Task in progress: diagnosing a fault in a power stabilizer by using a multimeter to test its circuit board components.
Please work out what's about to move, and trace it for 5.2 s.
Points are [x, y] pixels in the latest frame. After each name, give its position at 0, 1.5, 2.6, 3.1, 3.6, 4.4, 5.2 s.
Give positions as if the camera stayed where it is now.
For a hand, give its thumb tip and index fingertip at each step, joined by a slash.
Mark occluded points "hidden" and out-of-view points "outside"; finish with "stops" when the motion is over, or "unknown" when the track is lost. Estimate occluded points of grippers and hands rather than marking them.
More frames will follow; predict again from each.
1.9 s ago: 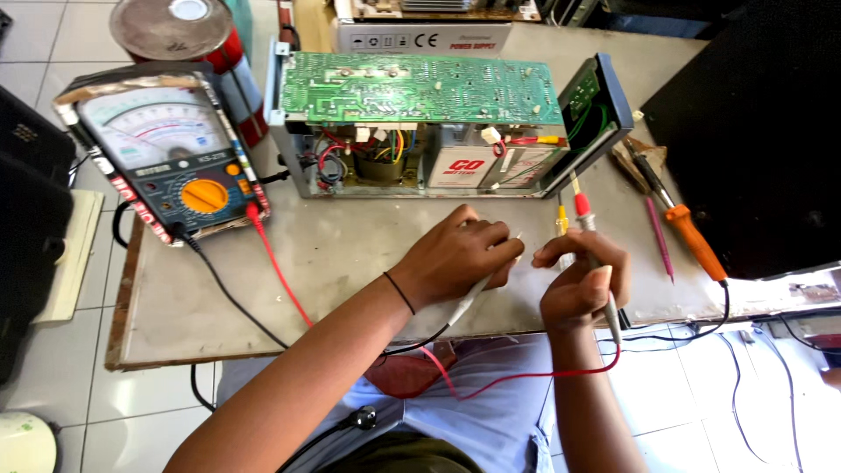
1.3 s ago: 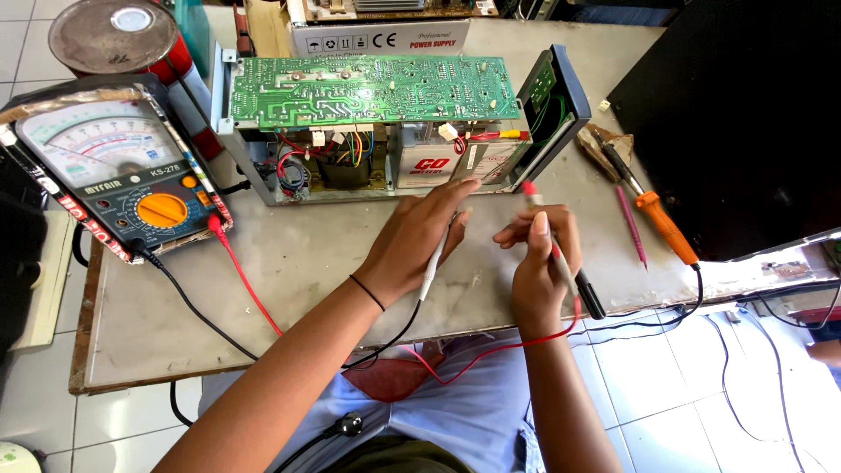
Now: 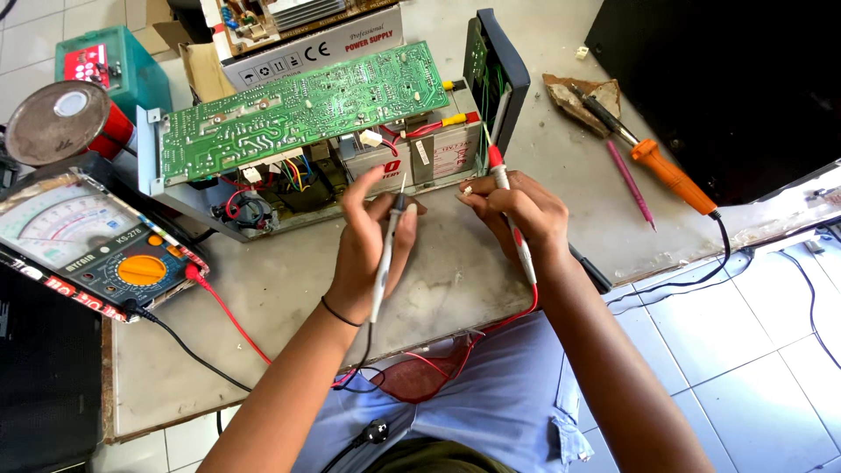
red multimeter probe: [513, 217] [490, 224] [480, 226] [504, 221] [499, 205] [469, 165] [469, 160]
black multimeter probe with grey handle: [386, 256] [386, 273] [404, 284] stops
green wire with white connector: [478, 171] [455, 175] [451, 171] [456, 159] [452, 158] [448, 168] [449, 168]
left hand: [413, 214]/[394, 174] [428, 240]/[427, 220] [446, 226]/[435, 205] [443, 209]/[437, 192] [440, 207]/[433, 212] [443, 211]/[431, 223] [442, 212]/[433, 221]
right hand: [465, 196]/[483, 210] [443, 205]/[466, 226] [434, 208]/[457, 232] [451, 203]/[489, 225] [483, 205]/[493, 158] [456, 138]/[456, 135] [456, 133]/[458, 144]

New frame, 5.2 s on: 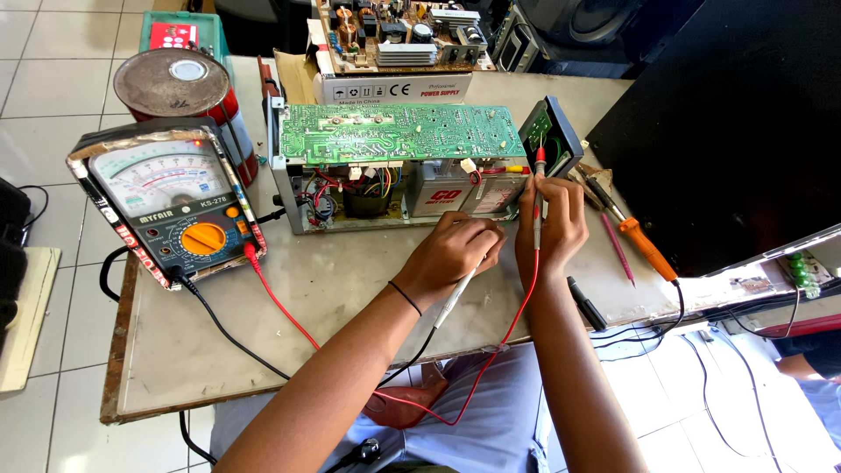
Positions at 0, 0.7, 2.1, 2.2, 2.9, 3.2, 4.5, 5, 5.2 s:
red multimeter probe: [539, 201] [534, 196] [541, 199] [542, 199] [548, 207] [536, 220] [525, 227] stops
black multimeter probe with grey handle: [457, 292] [466, 281] [458, 294] [459, 294] [457, 288] [443, 270] [437, 270] stops
left hand: [501, 239]/[493, 245] [496, 238]/[495, 239] [504, 239]/[498, 246] [504, 239]/[499, 246] [503, 238]/[500, 241] [495, 230]/[496, 226] [502, 253]/[482, 234] stops
right hand: [532, 179]/[533, 187] [531, 176]/[532, 184] [536, 178]/[535, 192] [536, 178]/[535, 192] [541, 186]/[539, 190] [524, 215]/[509, 210] [496, 219]/[498, 211] stops

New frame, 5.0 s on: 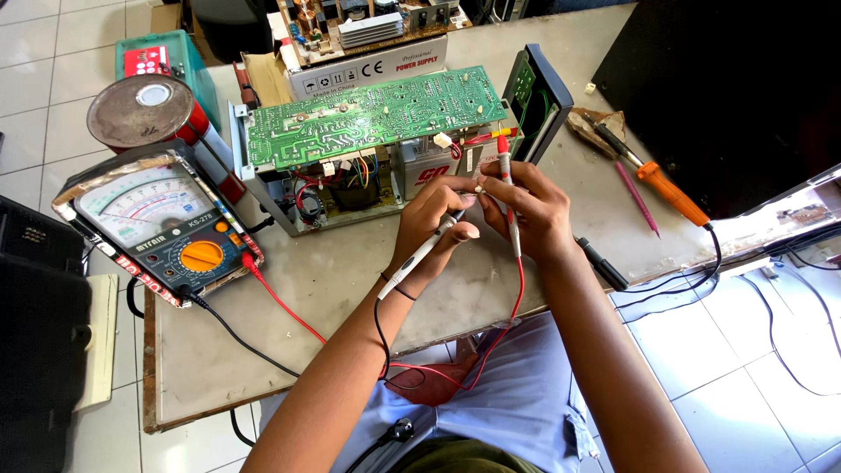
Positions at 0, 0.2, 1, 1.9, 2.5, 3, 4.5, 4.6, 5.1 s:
red multimeter probe: [509, 196] [507, 196] [509, 199] [509, 199] [526, 197] [536, 165] [541, 162] [536, 163] [542, 193]
black multimeter probe with grey handle: [419, 255] [419, 256] [419, 254] [440, 259] [430, 262] [443, 271] [449, 272] [448, 272] [434, 270]
left hand: [477, 232]/[467, 211] [479, 229]/[467, 208] [484, 215]/[466, 210] [493, 220]/[472, 190] [484, 208]/[473, 204] [493, 216]/[480, 212] [497, 219]/[478, 218] [493, 218]/[476, 217] [486, 213]/[477, 211]
right hand: [479, 192]/[477, 183] [478, 194]/[476, 184] [486, 192]/[471, 188] [492, 194]/[474, 190] [487, 194]/[490, 184] [529, 157]/[541, 143] [539, 148]/[535, 148] [535, 159]/[529, 161] [536, 179]/[528, 200]

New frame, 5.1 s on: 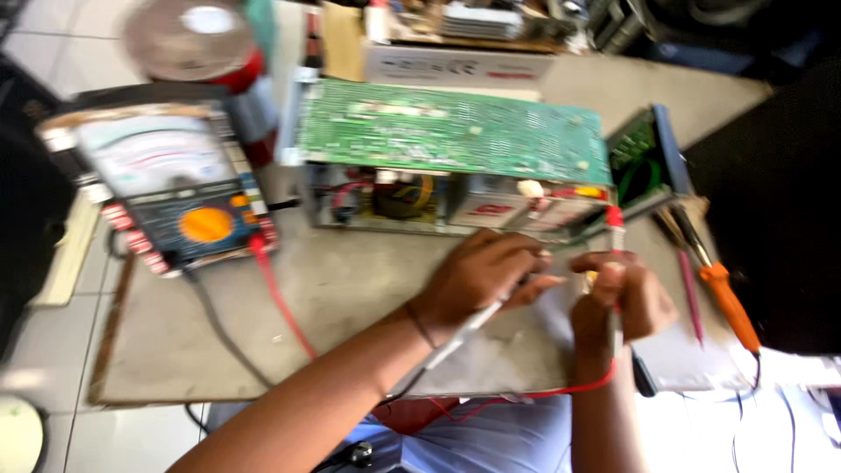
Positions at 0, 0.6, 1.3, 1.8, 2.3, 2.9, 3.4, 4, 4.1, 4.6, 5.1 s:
red multimeter probe: [616, 276] [606, 287] [651, 306] [632, 284] [596, 291] [597, 298] [592, 299] [589, 299] [590, 300] [593, 306] [590, 307]
black multimeter probe with grey handle: [470, 326] [495, 330] [522, 317] [468, 321] [475, 334] [479, 346] [480, 344] [481, 340] [481, 341] [480, 337] [478, 333]
green wire with white connector: [578, 236] [608, 227] [620, 235] [588, 225] [590, 239] [594, 242] [590, 242] stops
left hand: [553, 285]/[541, 276] [557, 301]/[549, 274] [555, 298]/[553, 276] [545, 273]/[544, 257] [546, 297]/[549, 267] [560, 318]/[536, 300] [565, 317]/[543, 302] [566, 312]/[545, 298] [565, 312]/[545, 299] [565, 307]/[548, 295] [560, 291]/[541, 289]
right hand: [618, 262]/[594, 275] [595, 299]/[581, 280] [647, 316]/[621, 291] [583, 273]/[590, 276] [555, 265]/[572, 278] [555, 268]/[569, 280] [560, 269]/[563, 278] [556, 269]/[562, 281] [557, 269]/[562, 281] [554, 272]/[560, 289] [553, 274]/[563, 295]

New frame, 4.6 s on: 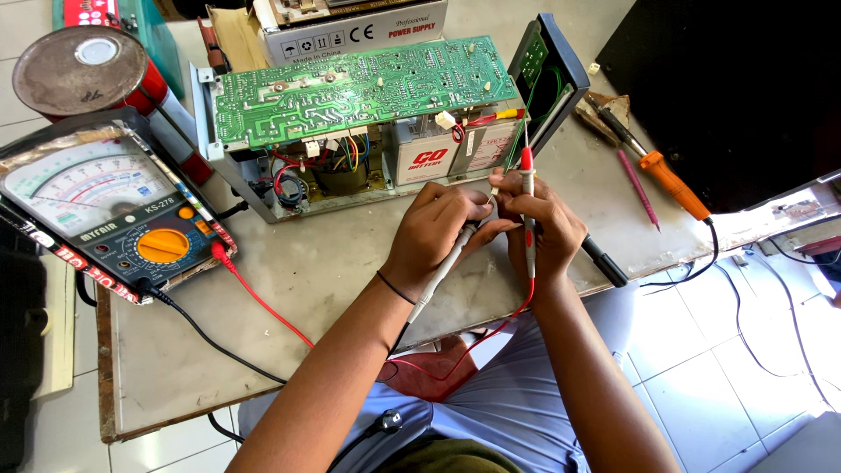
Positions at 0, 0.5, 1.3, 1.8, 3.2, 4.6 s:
red multimeter probe: [528, 210] [527, 212] [551, 208] [541, 182] [548, 147] [548, 147]
left hand: [506, 220]/[489, 214] [500, 209]/[484, 212] [501, 204]/[489, 199] [496, 198]/[486, 194] [499, 207]/[485, 204] [498, 207]/[486, 203]
right hand: [488, 192]/[497, 204] [488, 194]/[502, 210] [534, 192]/[537, 179] [523, 174]/[522, 138] [551, 159]/[540, 120] [549, 158]/[541, 120]

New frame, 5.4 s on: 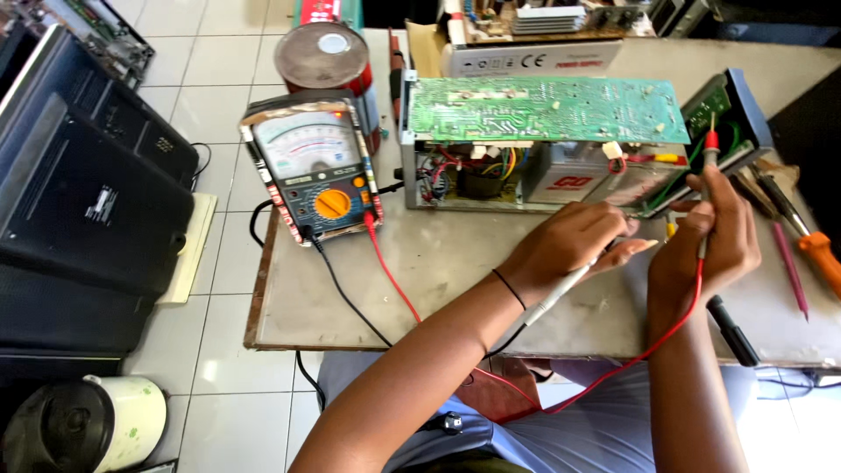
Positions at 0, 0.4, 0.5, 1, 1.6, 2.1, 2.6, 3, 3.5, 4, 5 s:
red multimeter probe: [707, 194] [688, 242] [690, 261] [667, 255] [709, 194] [704, 195] [694, 189] [704, 191] [654, 255] [603, 279] outside
black multimeter probe with grey handle: [561, 286] [551, 317] [558, 315] [573, 300] [571, 304] [575, 310] [575, 313] [574, 313] [587, 305] [577, 304] [441, 108]
green wire with white connector: [664, 197] [647, 201] [659, 196] [675, 214] [673, 179] stops
left hand: [636, 246]/[622, 236] [629, 264]/[603, 264] [630, 264]/[607, 263] [609, 266]/[599, 272] [616, 263]/[609, 259] [613, 265]/[606, 256] [612, 266]/[607, 257] [607, 264]/[602, 258] [599, 250]/[596, 251] [584, 255]/[579, 250] [467, 55]/[465, 45]
right hand: [707, 212]/[703, 175] [704, 286]/[710, 241] [689, 309]/[684, 267] [644, 260]/[647, 249] [686, 211]/[699, 170] [692, 211]/[698, 178] [685, 207]/[702, 174] [690, 213]/[706, 177] [669, 287]/[649, 261] [607, 328]/[594, 320] [807, 113]/[812, 131]

